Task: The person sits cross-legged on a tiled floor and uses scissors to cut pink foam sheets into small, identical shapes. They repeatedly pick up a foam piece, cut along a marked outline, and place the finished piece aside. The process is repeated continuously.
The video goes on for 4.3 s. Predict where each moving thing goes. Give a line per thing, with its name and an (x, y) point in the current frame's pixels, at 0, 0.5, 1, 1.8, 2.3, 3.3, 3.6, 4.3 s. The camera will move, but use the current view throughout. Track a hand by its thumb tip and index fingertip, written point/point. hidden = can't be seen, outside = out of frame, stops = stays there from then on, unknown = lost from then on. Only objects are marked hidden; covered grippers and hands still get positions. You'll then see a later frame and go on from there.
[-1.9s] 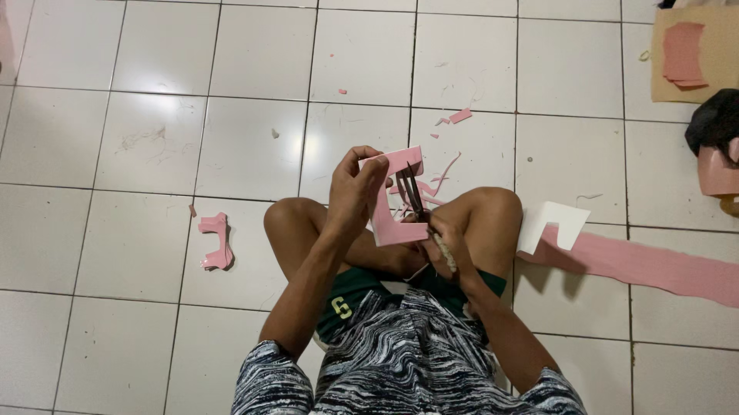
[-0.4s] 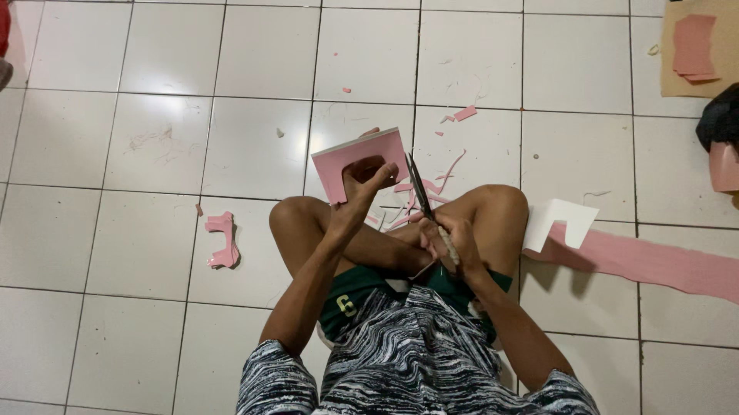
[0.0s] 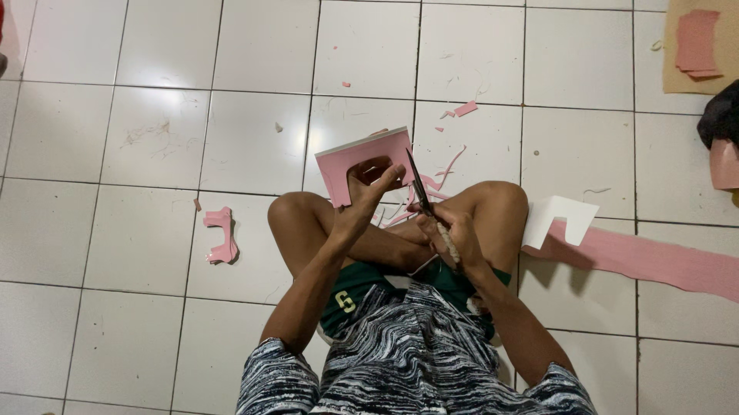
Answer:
pink U-shaped foam piece: (363, 152) (368, 155) (372, 164) (385, 187) (389, 190) (372, 167) (373, 155) (405, 135)
left hand: (401, 167)/(401, 168) (406, 169)/(392, 132) (412, 178)/(398, 139) (411, 186)/(405, 170) (413, 185)/(405, 169) (411, 179)/(413, 180) (410, 180)/(395, 146) (404, 175)/(399, 146)

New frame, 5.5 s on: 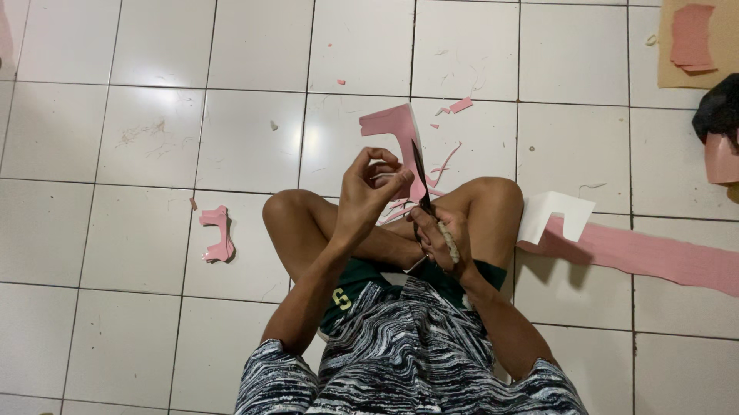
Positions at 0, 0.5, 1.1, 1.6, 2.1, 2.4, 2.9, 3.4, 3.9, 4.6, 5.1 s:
pink U-shaped foam piece: (406, 148) (409, 165) (412, 183) (423, 202) (431, 210) (425, 212) (398, 208) (382, 194) (369, 186) (364, 176) (376, 187)
left hand: (406, 173)/(396, 163) (408, 179)/(403, 155) (403, 176)/(380, 145) (409, 180)/(406, 167) (417, 189)/(413, 172) (416, 190)/(407, 157) (402, 187)/(394, 154) (401, 173)/(395, 147) (394, 175)/(382, 157) (388, 169)/(387, 154) (398, 179)/(399, 166)
right hand: (417, 212)/(410, 224) (411, 214)/(410, 209) (416, 219)/(417, 226) (414, 214)/(408, 215) (415, 209)/(408, 206) (424, 206)/(415, 200) (423, 217)/(414, 210) (407, 203)/(401, 203) (408, 202)/(397, 200) (414, 216)/(410, 213) (421, 209)/(407, 217)

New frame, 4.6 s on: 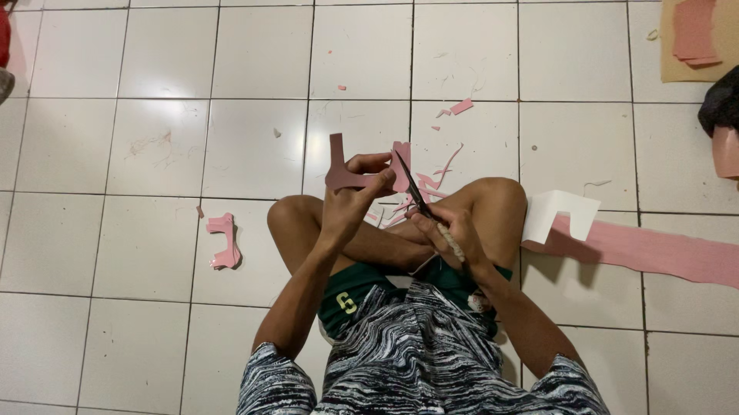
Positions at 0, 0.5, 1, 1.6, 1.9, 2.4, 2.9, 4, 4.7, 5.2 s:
scissors with a wrapped handle: (423, 206) (427, 203) (431, 199) (387, 237) (382, 254) (397, 248) (451, 263) (467, 269) (457, 231) (461, 230)
pink U-shaped foam piece: (366, 181) (378, 192) (388, 192) (283, 235) (257, 260) (224, 244) stops
long pink foam strip: (642, 251) (642, 251) (642, 251) (642, 251) (642, 251) (642, 251) (642, 251) (541, 207) (528, 203) (525, 206)
left hand: (390, 173)/(388, 158) (400, 183)/(401, 170) (407, 180)/(407, 167) (292, 214)/(287, 203) (253, 239)/(249, 237) (263, 211)/(255, 207) (455, 236)/(448, 203) (451, 183)/(450, 180) (439, 193)/(442, 197) (434, 203)/(437, 208)
right hand: (417, 218)/(413, 216) (424, 211)/(410, 220) (425, 206)/(416, 220) (384, 242)/(382, 253) (378, 261)/(380, 272) (391, 253)/(393, 264) (437, 268)/(443, 272) (452, 274)/(453, 279) (453, 233)/(441, 233) (455, 233)/(439, 245)

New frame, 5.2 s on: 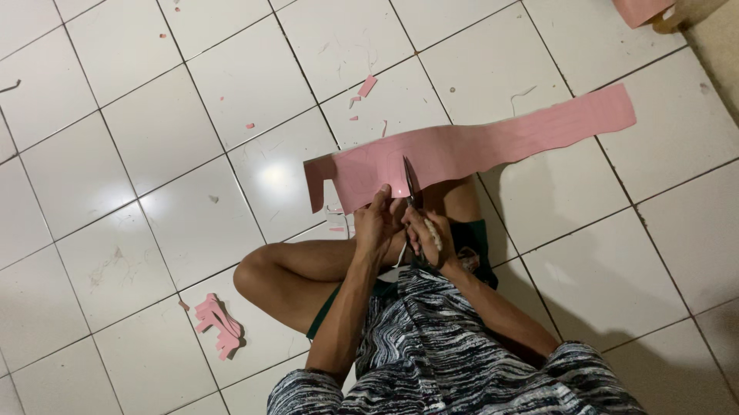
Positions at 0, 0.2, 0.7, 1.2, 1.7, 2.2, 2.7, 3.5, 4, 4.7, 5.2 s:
scissors with a wrapped handle: (417, 205) (410, 206) (417, 194) (420, 189) (449, 142) (425, 170) (418, 178) (421, 183) (426, 181) (422, 184) (421, 192)
long pink foam strip: (468, 150) (464, 152) (448, 160) (453, 165) (465, 137) (467, 111) (463, 130) (460, 143) (466, 147) (458, 140) (449, 144)
left hand: (384, 191)/(389, 194) (373, 184)/(380, 185) (371, 176)/(369, 174) (380, 180)/(379, 175) (404, 115)/(399, 108) (387, 129)/(377, 105) (385, 155)/(377, 129) (377, 149)/(378, 137) (389, 159)/(391, 151) (392, 164)/(392, 158) (395, 166)/(380, 153)
right hand: (412, 211)/(406, 227) (406, 214)/(407, 232) (419, 205)/(411, 213) (421, 202)/(419, 209) (436, 151)/(451, 158) (425, 175)/(416, 185) (413, 188)/(409, 194) (414, 198)/(422, 205) (417, 195)/(424, 208) (420, 194)/(419, 205) (416, 203)/(419, 216)

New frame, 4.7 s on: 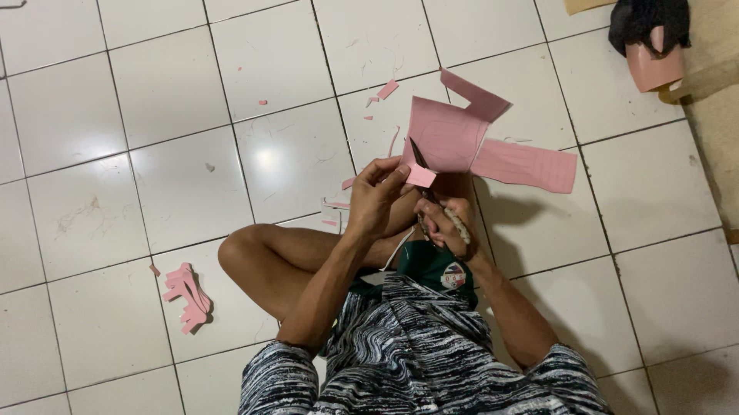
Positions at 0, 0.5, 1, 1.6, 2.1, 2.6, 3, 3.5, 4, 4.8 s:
scissors with a wrapped handle: (427, 194) (423, 201) (421, 196) (423, 198) (412, 198) (405, 195) (406, 197) (398, 208) (385, 215) (386, 214)
long pink foam strip: (482, 156) (474, 157) (470, 155) (466, 152) (462, 161) (459, 160) (460, 159) (464, 160) (458, 162) (457, 163)
left hand: (402, 169)/(403, 163) (405, 171)/(393, 156) (399, 172)/(397, 142) (402, 177)/(394, 148) (379, 165)/(382, 149) (371, 172)/(372, 157) (369, 178)/(369, 164) (370, 189)/(368, 177) (363, 194)/(357, 176) (363, 198)/(360, 179)
right hand: (424, 203)/(419, 214) (417, 212)/(417, 225) (409, 204)/(411, 219) (412, 210)/(417, 226) (402, 212)/(396, 212) (398, 211)/(410, 228) (399, 211)/(394, 222) (394, 217)/(391, 230) (381, 227)/(387, 240) (381, 226)/(381, 238)

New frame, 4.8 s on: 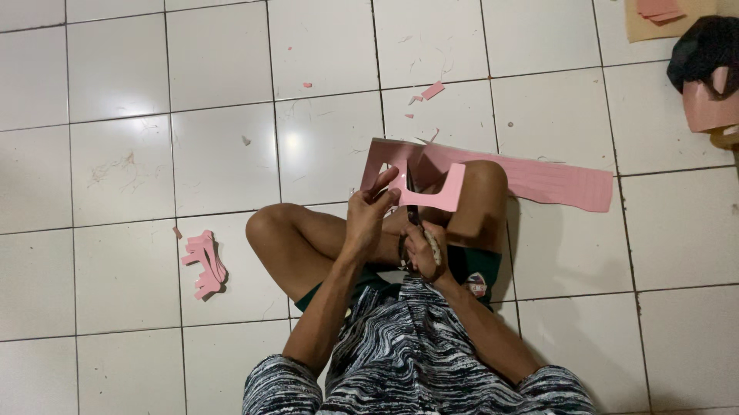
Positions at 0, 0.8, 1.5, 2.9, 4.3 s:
scissors with a wrapped handle: (413, 213) (398, 210) (405, 203) (447, 171) (442, 175)
long pink foam strip: (497, 173) (476, 175) (481, 178) (456, 171) (456, 171)
pink U-shaped foam piece: (423, 201) (352, 225) (336, 220) (397, 222) (382, 131)
left hand: (395, 194)/(393, 174) (349, 199)/(363, 185) (337, 187)/(349, 152) (395, 186)/(401, 175) (423, 139)/(410, 104)
right hand: (406, 225)/(405, 237) (401, 223)/(392, 224) (399, 215)/(399, 212) (435, 174)/(427, 176) (436, 191)/(428, 182)

